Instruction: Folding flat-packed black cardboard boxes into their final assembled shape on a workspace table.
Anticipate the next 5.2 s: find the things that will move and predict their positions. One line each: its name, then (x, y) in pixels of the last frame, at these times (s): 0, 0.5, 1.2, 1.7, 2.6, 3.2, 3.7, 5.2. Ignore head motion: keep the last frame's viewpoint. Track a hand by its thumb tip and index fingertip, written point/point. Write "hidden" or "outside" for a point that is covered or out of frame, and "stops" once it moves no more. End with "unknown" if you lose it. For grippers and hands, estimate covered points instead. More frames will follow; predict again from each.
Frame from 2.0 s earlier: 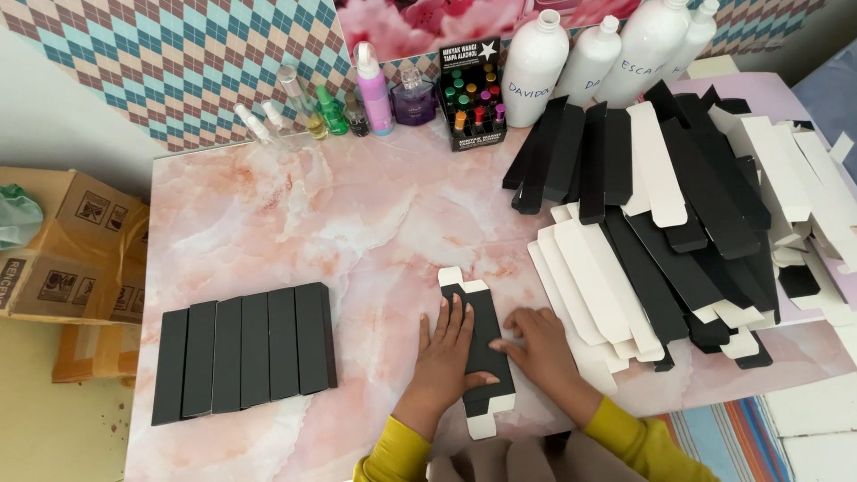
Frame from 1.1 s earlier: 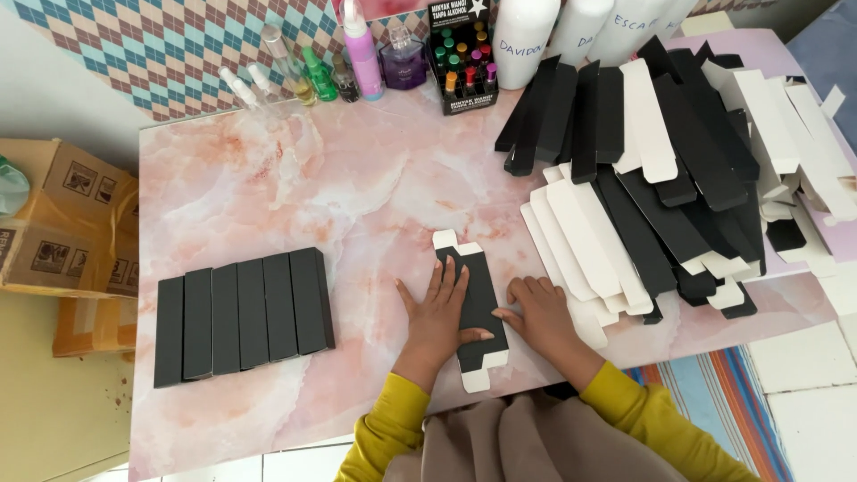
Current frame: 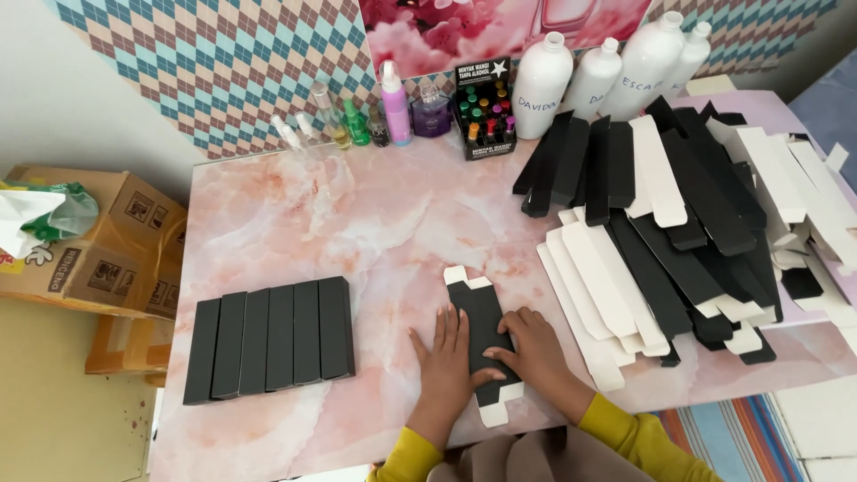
black cardboard box: (483, 344) (485, 342) (481, 343) (481, 341) (487, 328) stops
left hand: (504, 374)/(461, 312) (500, 388)/(458, 312) (504, 387)/(446, 311) (502, 382)/(461, 315) (497, 348)/(467, 302) (500, 365)/(477, 317) (502, 364)/(482, 319) (511, 377)/(482, 316)
right hand: (485, 352)/(503, 334) (467, 288)/(487, 277) (462, 336)/(468, 292) (450, 300)/(465, 271) (509, 354)/(498, 334) (501, 347)/(485, 329) (485, 298)/(478, 278) (509, 371)/(521, 357)

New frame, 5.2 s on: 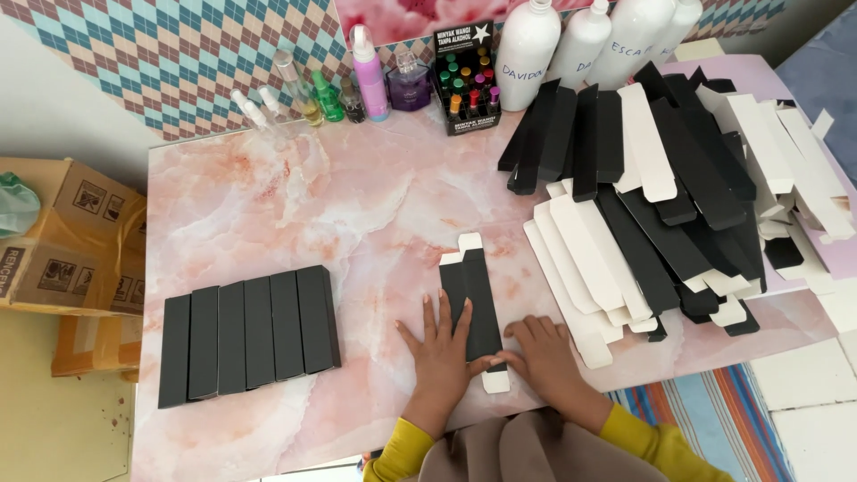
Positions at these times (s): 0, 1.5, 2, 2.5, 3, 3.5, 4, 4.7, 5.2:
black cardboard box: (474, 311) (500, 338) (492, 340) (470, 289) (465, 272) (464, 279) (467, 284) (467, 289) (477, 267)
left hand: (500, 359)/(469, 300) (500, 351)/(501, 337) (497, 348)/(496, 335) (473, 258)/(465, 227) (464, 243)/(436, 195) (465, 245)/(457, 206) (467, 237)/(461, 220) (463, 233)/(459, 223) (450, 220)/(445, 207)
right hand: (498, 353)/(510, 338) (516, 331)/(542, 345) (516, 304)/(516, 307) (479, 241)/(480, 220) (472, 239)/(476, 223) (467, 235)/(472, 208) (469, 228)/(471, 220) (473, 227)/(471, 225) (477, 227)/(456, 220)

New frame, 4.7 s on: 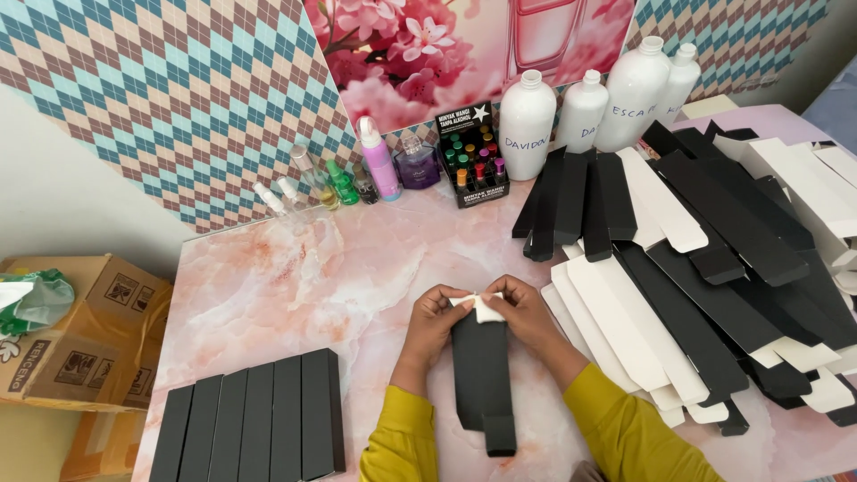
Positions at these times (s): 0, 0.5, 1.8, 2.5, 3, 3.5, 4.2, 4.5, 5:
black cardboard box: (482, 367) (491, 341) (481, 338) (484, 342) (485, 340) (482, 339) (484, 342) (482, 338) (479, 318)
left hand: (472, 303)/(468, 293) (459, 290)/(453, 277) (472, 299)/(444, 264) (469, 293)/(459, 271) (462, 289)/(468, 290) (455, 281)/(462, 279) (460, 290)/(450, 269) (453, 282)/(449, 262) (443, 279)/(443, 259)
right hand: (483, 295)/(481, 293) (485, 294)/(464, 289) (491, 286)/(490, 277) (484, 291)/(482, 278) (488, 287)/(485, 274) (490, 286)/(487, 270) (483, 291)/(486, 284) (491, 286)/(496, 298) (502, 275)/(504, 290)

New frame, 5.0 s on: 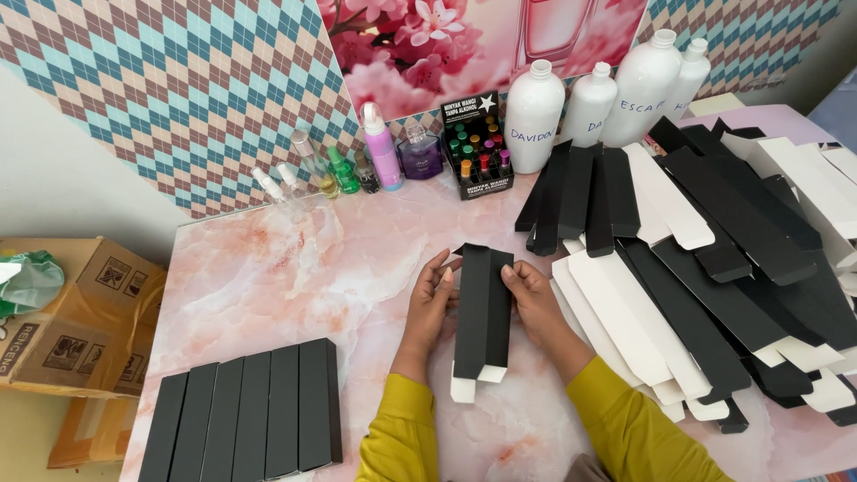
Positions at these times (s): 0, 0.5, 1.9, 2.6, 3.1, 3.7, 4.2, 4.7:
black cardboard box: (482, 312) (479, 301) (477, 297) (473, 337) (496, 337) (494, 339) (493, 342) (488, 355)
left hand: (446, 272)/(447, 251) (455, 279)/(458, 261) (475, 296)/(461, 258) (472, 296)/(461, 272) (480, 308)/(478, 286) (477, 293)/(474, 273) (469, 290)/(469, 282) (477, 298)/(465, 280)
right hand: (506, 268)/(508, 284) (510, 264)/(510, 274) (513, 270)/(514, 246) (487, 287)/(488, 282) (496, 277)/(498, 263) (489, 279)/(486, 269) (488, 283)/(485, 273) (482, 290)/(479, 283)

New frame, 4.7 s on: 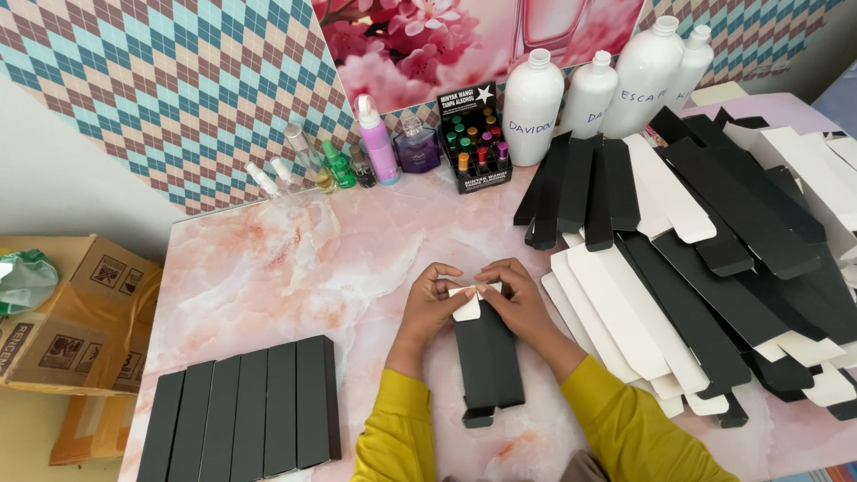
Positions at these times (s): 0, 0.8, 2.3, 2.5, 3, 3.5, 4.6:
black cardboard box: (487, 351) (475, 364) (480, 334) (480, 332) (471, 323) (475, 309) (484, 319)
left hand: (475, 294)/(463, 275) (479, 310)/(470, 281) (453, 275)/(455, 280) (454, 272)/(445, 252) (451, 269)/(444, 251) (466, 286)/(460, 259) (447, 300)/(448, 280)
right hand: (481, 285)/(477, 278) (482, 299)/(483, 303) (498, 274)/(497, 274) (494, 275)/(491, 276) (485, 287)/(479, 268) (490, 277)/(502, 253) (477, 333)/(505, 294)

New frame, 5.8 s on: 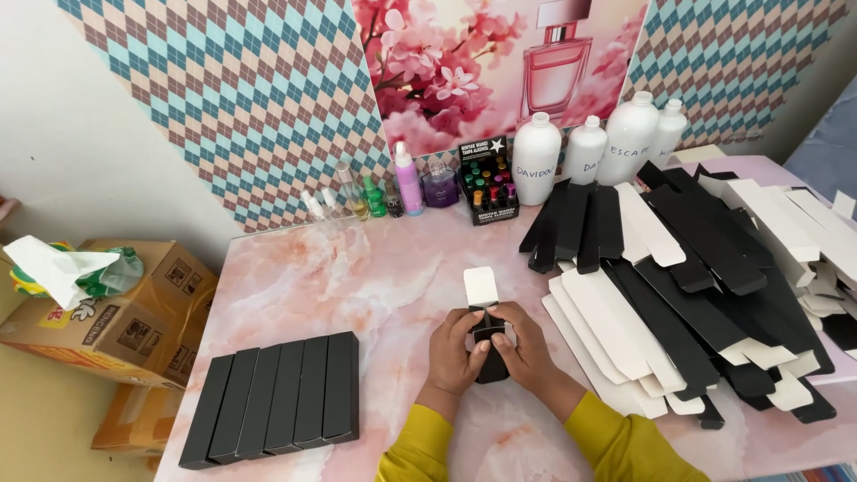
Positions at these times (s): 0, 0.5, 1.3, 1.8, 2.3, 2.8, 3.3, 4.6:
black cardboard box: (489, 345) (442, 319) (471, 303) (496, 309) (479, 323) (490, 337) stops
left hand: (486, 343)/(481, 312) (399, 307)/(376, 292) (432, 298)/(424, 296) (451, 302)/(453, 297) (477, 329)/(445, 293) (490, 347)/(475, 317) (485, 345)/(480, 318) (486, 348)/(480, 323)
right hand: (495, 333)/(489, 307) (505, 314)/(488, 297) (486, 334)/(499, 308) (493, 324)/(501, 298) (474, 342)/(480, 316) (502, 344)/(502, 309) (507, 328)/(498, 311) (502, 340)/(496, 327)

